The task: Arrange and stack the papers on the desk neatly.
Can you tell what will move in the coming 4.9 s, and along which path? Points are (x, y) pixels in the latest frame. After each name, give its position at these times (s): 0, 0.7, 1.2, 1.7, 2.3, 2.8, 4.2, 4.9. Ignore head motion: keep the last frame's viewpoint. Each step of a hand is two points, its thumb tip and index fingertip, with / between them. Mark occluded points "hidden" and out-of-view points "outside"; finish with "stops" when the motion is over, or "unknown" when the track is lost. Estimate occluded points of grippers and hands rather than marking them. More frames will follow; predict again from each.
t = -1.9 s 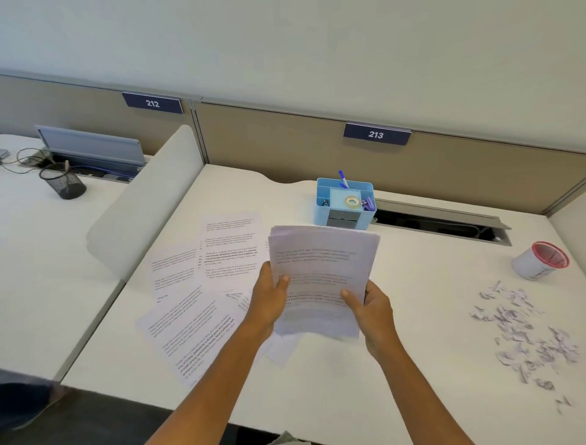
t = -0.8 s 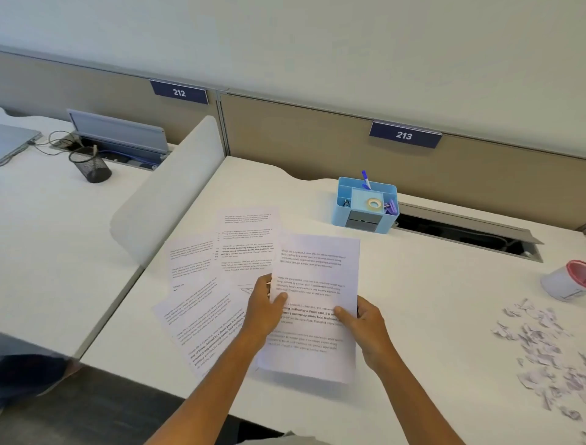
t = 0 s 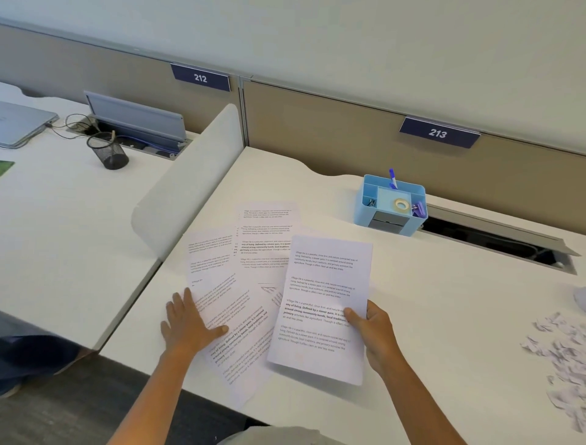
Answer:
stack of printed papers: (322, 307) (322, 304) (326, 307) (335, 324) (321, 346) (314, 337) (325, 283) (336, 291)
printed paper sheet: (233, 332) (219, 330) (209, 331) (278, 352) (314, 359) (323, 345) (329, 274) (336, 279)
left hand: (229, 325)/(182, 288) (205, 316)/(171, 290) (185, 297)/(184, 289) (245, 305)/(244, 292) (279, 319)/(276, 306) (291, 309)/(278, 297) (301, 267)/(293, 256) (264, 276)/(226, 258)
right hand: (346, 312)/(346, 300) (345, 309)/(345, 297) (347, 313)/(347, 300) (339, 326)/(334, 311) (347, 334)/(337, 322) (335, 325)/(335, 312) (347, 288)/(351, 274) (354, 296)/(358, 284)

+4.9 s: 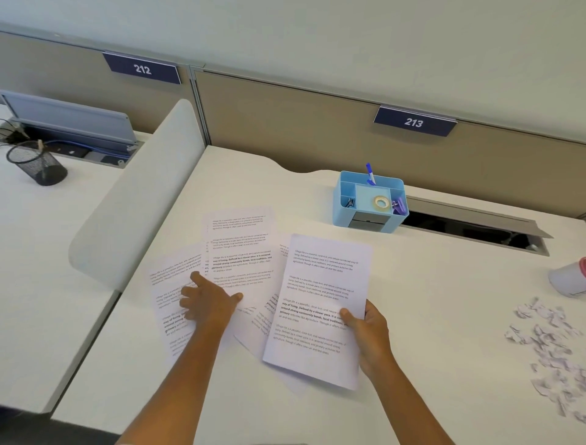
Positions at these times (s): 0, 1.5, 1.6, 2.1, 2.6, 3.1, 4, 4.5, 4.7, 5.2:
stack of printed papers: (320, 309) (322, 312) (325, 313) (327, 316) (334, 325) (320, 335) (317, 350) (337, 307) (334, 313) (338, 320)
printed paper sheet: (320, 309) (322, 312) (325, 313) (327, 316) (334, 325) hidden hidden hidden hidden hidden
pair of printed paper sheets: (239, 257) (244, 252) (244, 249) (221, 247) (274, 291) (306, 328) (323, 358) (343, 314) (339, 320) (342, 326)
left hand: (241, 296)/(195, 281) (231, 294)/(213, 288) (227, 290)/(213, 285) (194, 275)/(184, 268) (238, 316)/(229, 301) (267, 363)/(255, 333) (292, 348)/(282, 318) (300, 316)/(294, 287) (306, 322)/(291, 295) (306, 314)/(298, 290)
right hand: (341, 313)/(344, 299) (343, 315)/(347, 301) (345, 316)/(349, 301) (348, 321)/(350, 307) (344, 323)/(345, 307) (353, 331)/(348, 314) (366, 329)/(342, 330) (363, 324)/(367, 306) (358, 327)/(363, 310) (365, 326)/(365, 311)

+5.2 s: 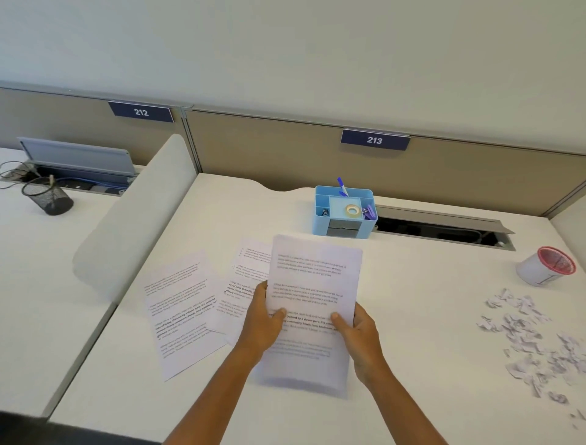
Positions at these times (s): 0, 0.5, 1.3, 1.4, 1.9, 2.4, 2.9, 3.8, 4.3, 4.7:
stack of printed papers: (310, 310) (315, 328) (303, 323) (303, 323) (298, 321) (296, 324) (309, 304) (314, 301) (306, 316) (319, 308)
pair of printed paper sheets: (310, 310) (315, 328) (303, 323) (303, 323) (298, 321) (296, 324) (309, 304) (314, 301) (306, 316) (319, 308)
printed paper sheet: (251, 325) (251, 325) (269, 293) (272, 289) (283, 271) hidden hidden hidden hidden hidden
left hand: (282, 307)/(274, 286) (278, 308)/(265, 293) (281, 302)/(258, 293) (282, 302)/(261, 296) (278, 305)/(270, 298) (278, 314)/(276, 295) (278, 307)/(278, 288) (278, 310)/(275, 292) (271, 292)/(262, 284) (262, 287)/(230, 266)
right hand: (335, 314)/(335, 300) (336, 337)/(338, 322) (318, 324)/(320, 314) (319, 325)/(321, 314) (318, 326)/(320, 316) (322, 328)/(322, 318) (329, 315)/(339, 299) (335, 313)/(340, 300) (334, 314)/(335, 301) (344, 309)/(346, 298)

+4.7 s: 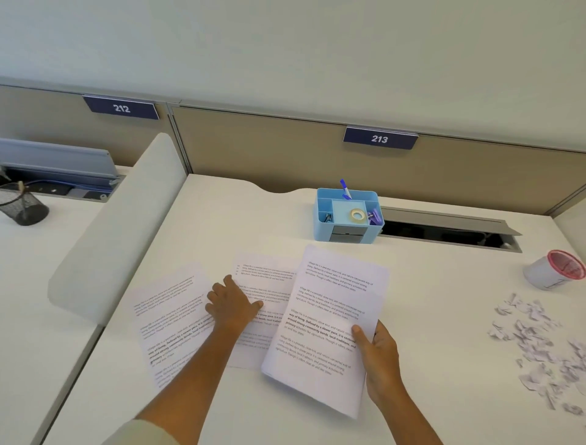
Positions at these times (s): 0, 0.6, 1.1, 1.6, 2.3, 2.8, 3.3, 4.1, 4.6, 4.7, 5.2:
stack of printed papers: (328, 327) (327, 323) (336, 322) (341, 323) (337, 323) (334, 335) (291, 362) (282, 347) (283, 339) stops
pair of printed paper sheets: (328, 327) (327, 323) (336, 322) (341, 323) (337, 323) (337, 335) hidden hidden hidden hidden hidden
printed paper sheet: (263, 305) (270, 297) (273, 302) (252, 305) (225, 305) (274, 367) (288, 375) (276, 352) (274, 338) stops
printed paper sheet: (174, 328) (174, 328) (174, 328) (174, 328) (174, 328) (174, 328) (174, 328) (174, 328) (174, 328) (174, 328) (187, 333)
left hand: (264, 302)/(228, 281) (256, 300)/(237, 288) (250, 302)/(241, 291) (228, 289)/(226, 279) (197, 285)/(190, 263) (249, 337)/(243, 320) (261, 356)/(255, 335) (204, 323)/(182, 303) (177, 321)/(137, 286) (178, 322)/(134, 286) (178, 327)/(138, 289)
right hand: (356, 328)/(357, 315) (352, 325)/(353, 312) (361, 325)/(363, 313) (368, 327)/(368, 315) (364, 325)/(365, 311) (347, 333)/(344, 317) (334, 333)/(319, 329) (309, 339)/(309, 319) (308, 332)/(311, 315) stops

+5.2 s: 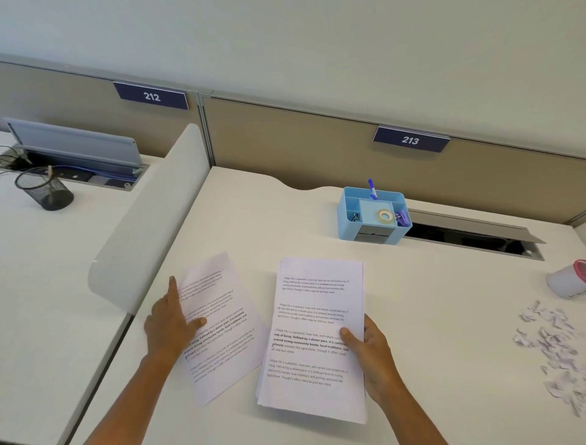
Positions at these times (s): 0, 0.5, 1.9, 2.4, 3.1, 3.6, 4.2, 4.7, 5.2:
stack of printed papers: (315, 336) (334, 339) (345, 365) (346, 357) (363, 313) (361, 313) (358, 326) (318, 307) (350, 329)
printed paper sheet: (315, 336) (334, 339) hidden hidden hidden hidden hidden hidden hidden
printed paper sheet: (218, 326) (210, 331) (350, 371) (355, 362) (373, 317) (370, 317) (367, 329) (327, 311) (359, 334)
left hand: (207, 319)/(169, 279) (182, 312)/(154, 282) (314, 339)/(302, 329) (315, 330)/(302, 320) (339, 311)/(323, 288) (336, 314)/(322, 292) (343, 323)/(336, 312) (308, 317)/(294, 301) (279, 323)/(272, 310)
right hand: (342, 331)/(344, 313) (359, 334)/(360, 316) (386, 339)/(366, 334) (375, 349)/(369, 328) (384, 325)/(387, 309) (381, 327)/(384, 312) (382, 323)/(383, 304) (385, 344)/(372, 332) (402, 340)/(396, 325)

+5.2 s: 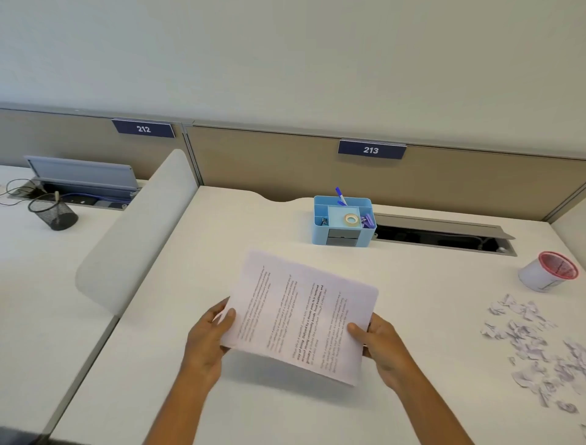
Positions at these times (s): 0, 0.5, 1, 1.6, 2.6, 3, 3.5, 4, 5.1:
stack of printed papers: (300, 317) (305, 303) (307, 318) (294, 343) (304, 331) (311, 307) (314, 311) (280, 311) (300, 320)
printed paper sheet: (300, 317) (305, 303) (307, 318) (294, 343) (304, 331) (311, 307) (314, 311) (280, 311) (300, 320)
left hand: (235, 312)/(231, 301) (261, 315)/(250, 301) (266, 330)/(260, 319) (254, 358)/(250, 348) (276, 329)/(270, 318) (282, 313)/(283, 299) (290, 316)/(285, 301) (262, 317)/(256, 309) (250, 322)/(244, 309)
right hand: (349, 325)/(345, 313) (355, 315)/(354, 303) (350, 328)/(350, 316) (358, 316)/(346, 317) (335, 325)/(326, 312) (339, 311)/(333, 299) (336, 318)/(332, 306) (338, 329)/(334, 323) (357, 319)/(353, 305)

